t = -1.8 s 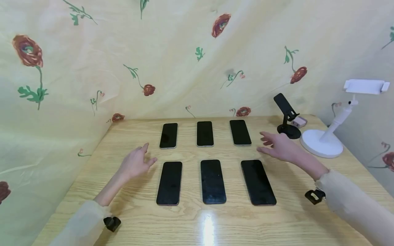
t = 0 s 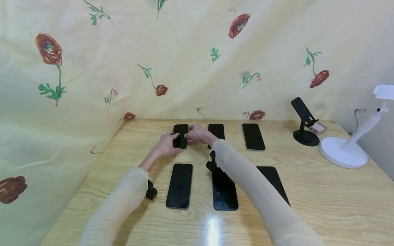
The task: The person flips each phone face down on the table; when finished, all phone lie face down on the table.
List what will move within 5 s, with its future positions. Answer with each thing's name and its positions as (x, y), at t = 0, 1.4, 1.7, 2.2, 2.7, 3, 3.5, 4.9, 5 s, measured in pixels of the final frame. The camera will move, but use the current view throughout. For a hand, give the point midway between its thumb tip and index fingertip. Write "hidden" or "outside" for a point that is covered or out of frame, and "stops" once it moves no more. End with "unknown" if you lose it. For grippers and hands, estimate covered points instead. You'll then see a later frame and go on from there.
smartphone with a white back: (180, 137) (180, 135) (179, 134) (178, 133) (176, 132) (175, 132) (171, 132) stops
left hand: (187, 141) (187, 142) (188, 140) (186, 138) (182, 136) (181, 136) (177, 137) (173, 139) (173, 139)
right hand: (192, 133) (192, 136) (193, 133) (189, 132) (184, 132) (182, 132) (177, 132) (177, 139) (177, 139)

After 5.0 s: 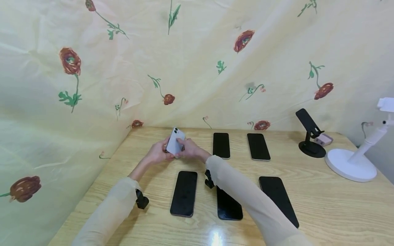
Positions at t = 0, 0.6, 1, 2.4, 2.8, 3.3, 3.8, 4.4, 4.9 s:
left hand: (178, 146) (177, 148) (177, 149) (177, 150) (177, 152) (176, 152) (195, 146) (224, 147) (229, 149)
right hand: (182, 146) (183, 148) (183, 149) (184, 149) (185, 150) (196, 147) (226, 133) (237, 138) (235, 140)

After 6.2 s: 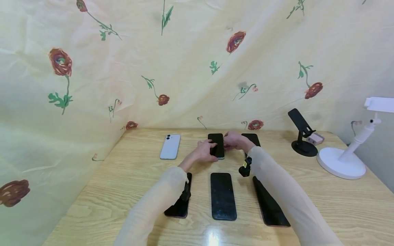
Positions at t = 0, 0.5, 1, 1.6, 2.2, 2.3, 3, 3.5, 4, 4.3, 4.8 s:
smartphone with a white back: (216, 146) (216, 146) (216, 146) (216, 144) (215, 142) (215, 142) (213, 140) (212, 140) (211, 140) (210, 140) (208, 141)
left hand: (224, 151) (224, 150) (224, 150) (223, 150) (223, 147) (223, 147) (221, 145) (219, 145) (219, 143) stops
right hand: (229, 141) (229, 142) (230, 141) (231, 141) (229, 137) (228, 137) (225, 136) (223, 136) (220, 136) (218, 136) (216, 139)

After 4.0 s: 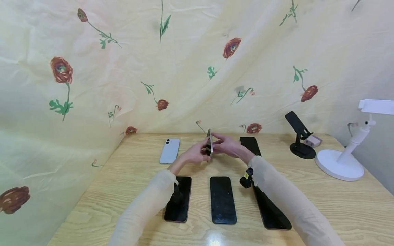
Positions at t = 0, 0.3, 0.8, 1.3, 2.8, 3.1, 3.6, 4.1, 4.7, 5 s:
smartphone with a white back: (210, 143) (208, 144) (207, 144) (205, 144) (204, 147) (203, 147) stops
left hand: (217, 147) (216, 146) (214, 146) (213, 146) (210, 150) (209, 153) (209, 156) (208, 160) stops
right hand: (219, 139) (217, 140) (215, 143) (213, 145) (212, 149) (211, 149) (211, 150) (211, 152) (213, 153) (226, 151)

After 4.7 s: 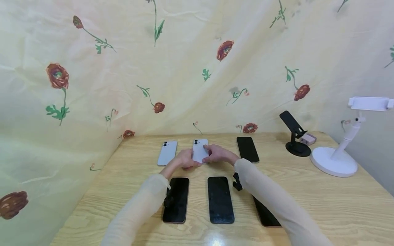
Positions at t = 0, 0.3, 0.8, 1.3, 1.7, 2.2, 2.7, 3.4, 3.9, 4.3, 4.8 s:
left hand: (204, 162) (205, 160) (230, 153) (256, 153) (259, 154) (258, 155) (258, 155) (258, 154) (257, 151) (256, 149) (255, 147)
right hand: (209, 153) (222, 151) (259, 143) (264, 143) (263, 146) (262, 146) (261, 145) (262, 144) (261, 141) (258, 139) (257, 138)

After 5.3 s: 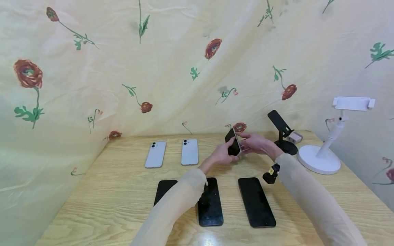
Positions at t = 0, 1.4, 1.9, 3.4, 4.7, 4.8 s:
smartphone with a white back: (233, 142) (230, 142) (227, 143) (224, 146) stops
left hand: (243, 147) (239, 145) (235, 145) (230, 147) (228, 152) (228, 152)
right hand: (244, 137) (238, 137) (234, 141) (232, 147) (232, 150) (232, 150)

